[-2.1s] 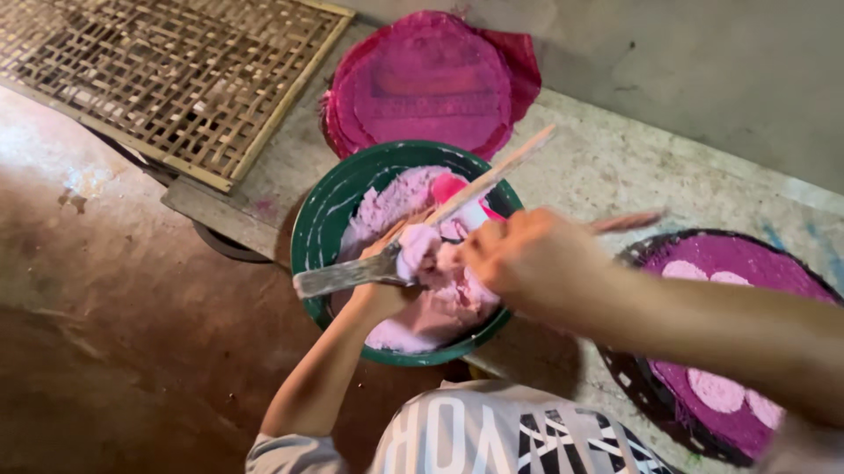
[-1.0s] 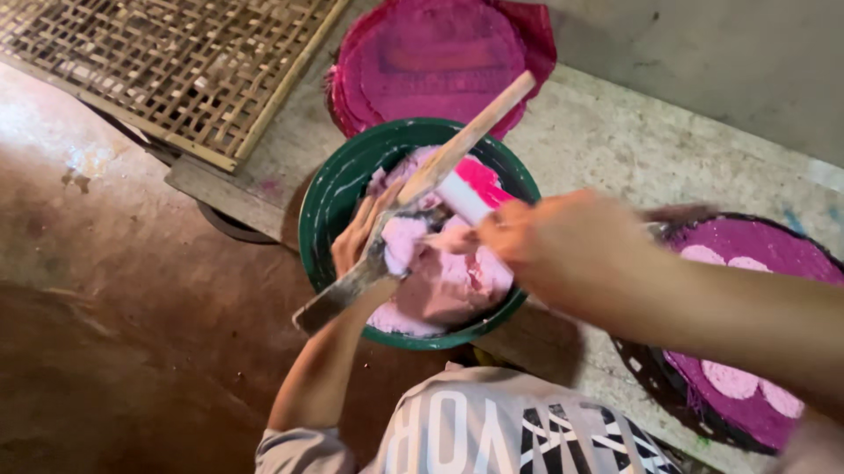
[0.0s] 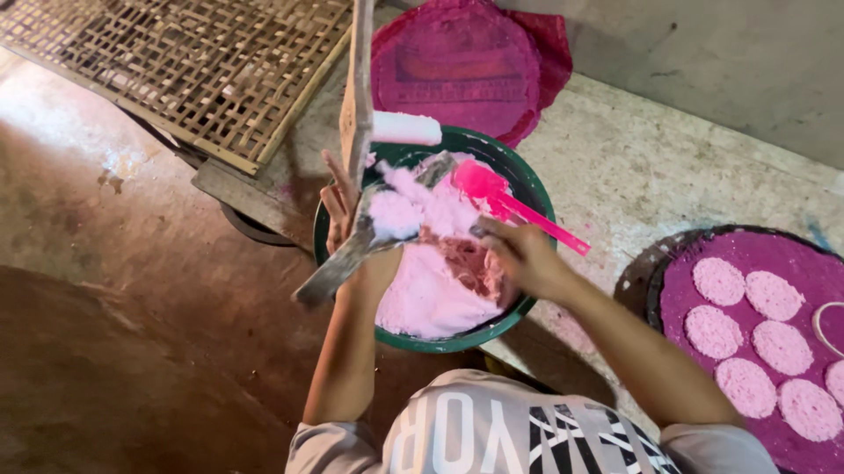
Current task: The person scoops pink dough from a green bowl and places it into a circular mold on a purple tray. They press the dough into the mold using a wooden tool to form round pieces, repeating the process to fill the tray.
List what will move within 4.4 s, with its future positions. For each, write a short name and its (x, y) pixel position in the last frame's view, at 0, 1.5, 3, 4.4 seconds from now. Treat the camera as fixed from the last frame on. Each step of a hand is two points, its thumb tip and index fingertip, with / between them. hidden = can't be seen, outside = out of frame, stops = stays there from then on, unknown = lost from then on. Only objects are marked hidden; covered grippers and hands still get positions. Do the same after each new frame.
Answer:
wooden dough press with brass barrel: (356, 204) (756, 431) outside (770, 359)
thin wooden stick: (477, 226) (465, 281) stops
white ring mold: (835, 328) (835, 328) (835, 328) (694, 320)
round black woven tray: (765, 349) (765, 349) (729, 354) (720, 337)
purple mesh sheet with pink dough rounds: (765, 345) (765, 345) (731, 346) (723, 325)
left hand: (381, 208)/(363, 174) (697, 427)/(700, 395) (646, 321)/(641, 301) (720, 292)/(694, 249)
right hand: (487, 260)/(475, 243) outside outside (811, 453)/(742, 423)

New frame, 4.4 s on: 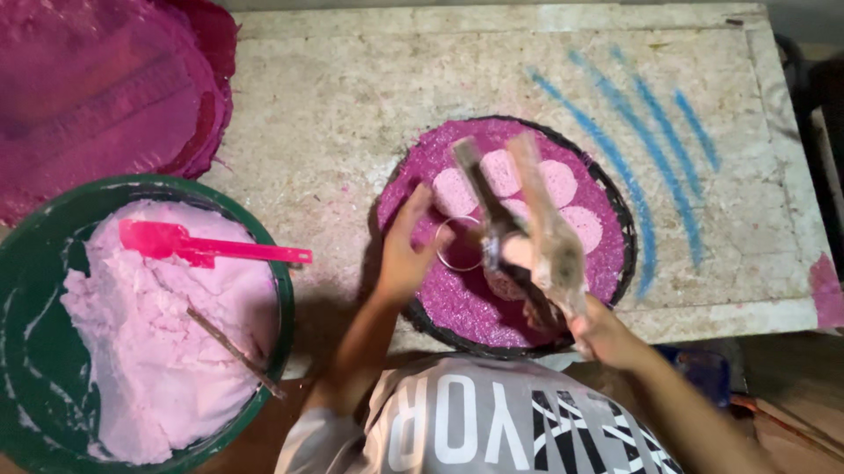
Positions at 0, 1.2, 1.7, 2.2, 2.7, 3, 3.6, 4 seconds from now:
wooden dough press with brass barrel: (530, 244) (452, 211) (462, 193) (474, 198) (461, 198) (519, 226) (629, 269) (604, 265)
white ring mold: (462, 244) hidden (450, 237) (450, 237) (450, 237) (450, 237) (450, 297) (425, 272)
left hand: (452, 229)/(425, 181) (340, 157)/(353, 149) (358, 127)/(373, 124) (372, 146)/(387, 131) (346, 124)/(371, 129) (460, 244)/(429, 182) (459, 330)/(431, 259) (402, 300)/(369, 268)
right hand: (573, 323)/(534, 306) (498, 217)/(525, 273) (501, 208)/(528, 247) (518, 208)/(533, 254) (506, 216)/(517, 252) (585, 292)/(531, 273) (671, 349)/(597, 301) (651, 343)/(583, 308)

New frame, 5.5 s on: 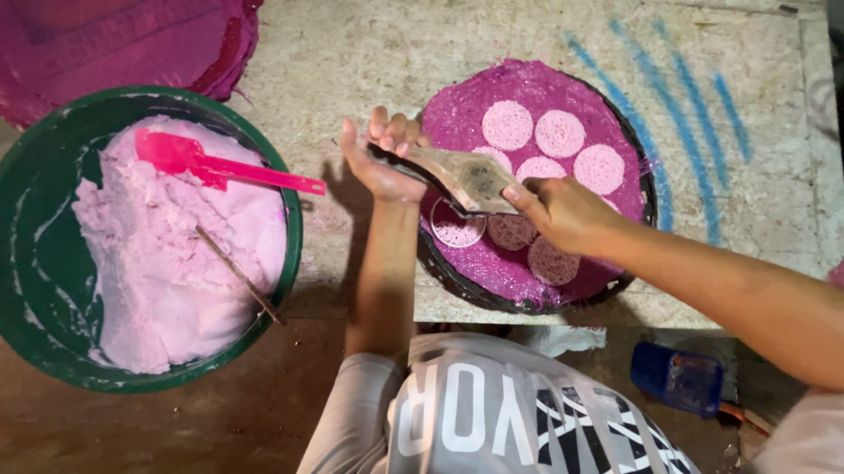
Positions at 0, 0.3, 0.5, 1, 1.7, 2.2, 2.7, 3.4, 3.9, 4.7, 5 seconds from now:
wooden dough press with brass barrel: (471, 182) (464, 196) (479, 189) (469, 181) (588, 116) (334, 125) (365, 140) stops
white ring mold: (458, 220) (458, 220) (458, 220) (458, 220) (447, 226) (382, 272) (402, 264) (432, 251) stops
purple mesh sheet with pink dough rounds: (533, 182) (533, 182) (533, 182) (533, 182) (533, 182) (533, 182) (533, 182) (501, 180) (555, 168) (724, 103) (753, 79)
left hand: (345, 124)/(378, 137) (338, 135)/(371, 149) (365, 138)/(394, 149) (347, 118)/(382, 127) (461, 260)/(421, 202) (403, 295)/(356, 251) (486, 231)/(493, 207) (487, 178)/(478, 163) (615, 118)/(609, 113) (743, 61)/(745, 30) (543, 136)/(537, 110)
right hand: (508, 189)/(526, 212) (502, 201)/(513, 230) (518, 196)/(542, 226) (510, 190)/(522, 211) (615, 169)/(557, 187) (349, 167)/(376, 141) (640, 159)/(644, 137) (681, 207)/(694, 205) (837, 150)/(837, 151) outside (770, 139)/(782, 111)

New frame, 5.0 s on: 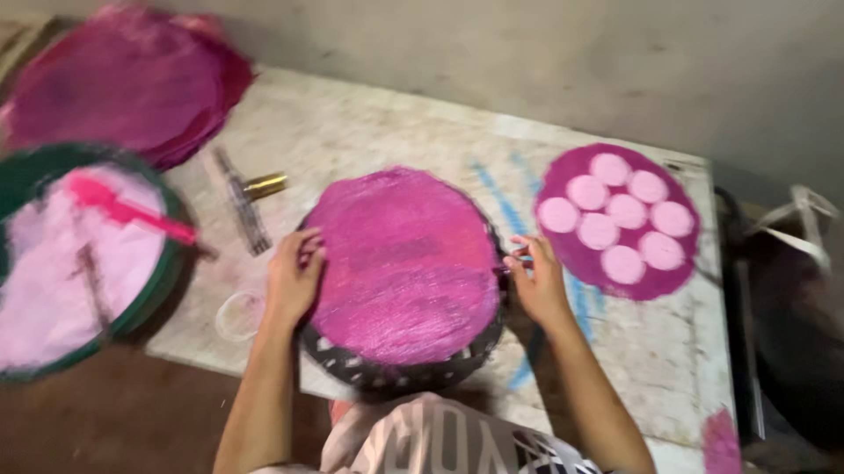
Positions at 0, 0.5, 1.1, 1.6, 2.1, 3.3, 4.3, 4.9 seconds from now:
wooden dough press with brass barrel: (244, 200) (244, 200) (273, 177) (232, 422) outside outside outside (6, 353)
thin wooden stick: (94, 290) (94, 290) (94, 290) (94, 290) (94, 290) (36, 293) (30, 351) outside
white ring mold: (241, 316) (233, 351) (291, 326) (306, 329) stops
left hand: (323, 254)/(317, 235) (203, 356)/(193, 357) (259, 322)/(253, 318) outside/(213, 444) outside outside outside outside
right hand: (508, 259)/(511, 237) (226, 277)/(231, 244) (248, 231)/(267, 211) (216, 473)/(241, 402) outside (28, 312)/(39, 296) (37, 356)/(45, 354) outside

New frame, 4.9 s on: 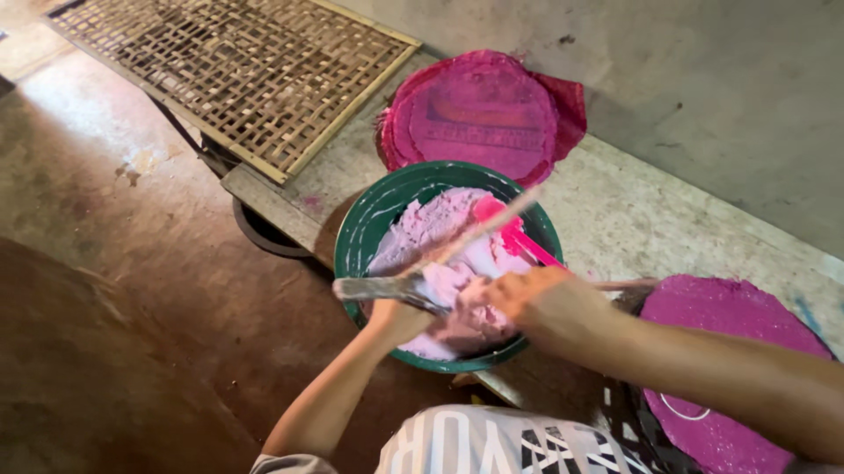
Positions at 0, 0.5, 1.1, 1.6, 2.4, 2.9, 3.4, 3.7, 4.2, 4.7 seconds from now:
wooden dough press with brass barrel: (419, 276) (419, 277) (387, 253) (408, 265) (400, 233) (490, 276) (700, 414) (748, 412) (746, 418) (703, 358)
thin wooden stick: (580, 286) (555, 291) (610, 284) (559, 281) (485, 289) (474, 293) (464, 298) stops
left hand: (445, 293)/(438, 256) (441, 282)/(425, 237) (428, 268)/(406, 223) (425, 271)/(411, 221) (418, 242)/(377, 202) (479, 302)/(484, 308) (672, 426)/(670, 397) (737, 445)/(745, 417) (680, 299)/(765, 287) (598, 263)/(621, 279)
right hand: (519, 308)/(492, 292) (525, 305)/(507, 291) (566, 295)/(542, 279) (517, 295)/(497, 276) (497, 302)/(488, 295) (577, 282)/(557, 241) (802, 467)/(839, 414) (805, 460)/outside outside/(774, 473) (763, 380)/(752, 436)

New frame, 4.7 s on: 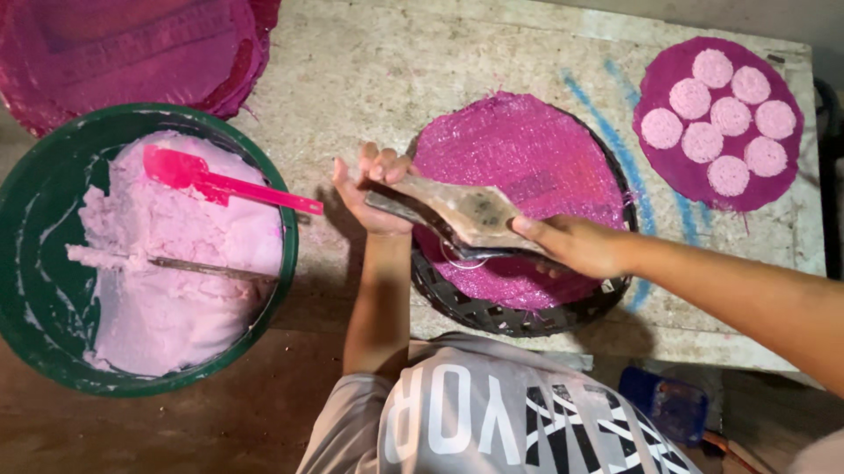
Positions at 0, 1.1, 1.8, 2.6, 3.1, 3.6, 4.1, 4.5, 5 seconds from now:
wooden dough press with brass barrel: (471, 221) (475, 231) (474, 216) (625, 211) (623, 212) (577, 196) (467, 190) (472, 195) (461, 190)
white ring mold: (466, 246) (466, 246) (466, 246) (477, 230) (468, 212) (467, 222) stops
round black woven tray: (521, 220) (521, 220) (521, 220) (521, 220) (542, 240) stops
purple mesh sheet with faded print: (518, 200) (518, 200) (518, 200) (518, 200) (538, 222) stops
left hand: (336, 165)/(366, 174) (360, 169)/(385, 177) (355, 145)/(396, 148) (485, 262)/(454, 174) (432, 216)/(412, 171) (471, 236)/(458, 194) (340, 139)/(383, 149) (368, 148)/(391, 161) (359, 137)/(385, 151)
right hand: (522, 220)/(536, 267) (520, 236)/(539, 277) (525, 231)/(530, 253) (681, 270)/(599, 264) (677, 268)/(597, 265) (632, 233)/(575, 254) (515, 188)/(540, 234) (513, 192)/(541, 228) (505, 192)/(516, 218)

